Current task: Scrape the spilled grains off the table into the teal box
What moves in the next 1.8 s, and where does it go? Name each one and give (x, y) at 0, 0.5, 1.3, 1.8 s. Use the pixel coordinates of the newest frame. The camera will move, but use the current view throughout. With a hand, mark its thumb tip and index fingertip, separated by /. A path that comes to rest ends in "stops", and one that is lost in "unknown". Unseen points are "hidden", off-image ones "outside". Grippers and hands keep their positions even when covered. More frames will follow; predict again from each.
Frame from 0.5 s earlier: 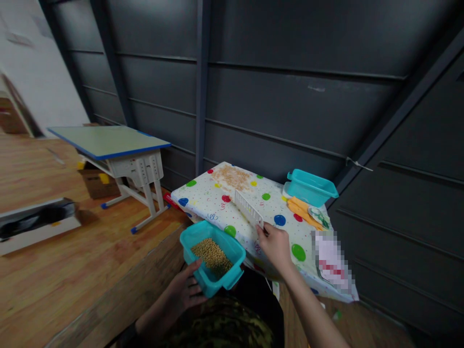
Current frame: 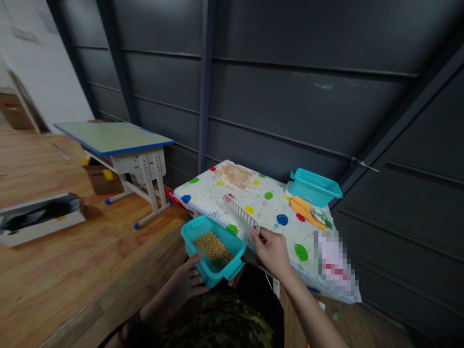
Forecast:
white slotted plastic tray: (242, 215) (248, 201) (240, 199) (236, 219)
right hand: (253, 229)/(254, 245) (256, 217)/(258, 229) (252, 212)/(253, 221) (253, 230)/(248, 234)

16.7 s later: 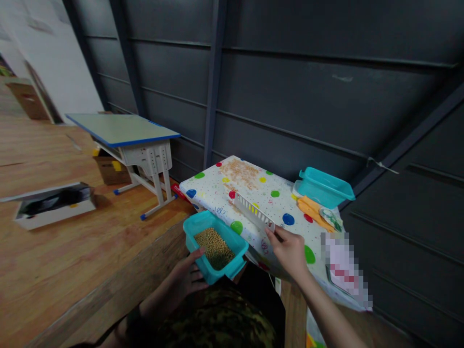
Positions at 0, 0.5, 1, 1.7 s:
white slotted plastic tray: (254, 214) (252, 231) (255, 226) (242, 220)
right hand: (268, 228)/(264, 233) (267, 251)/(262, 259) (268, 246)/(263, 253) (256, 239)/(252, 250)

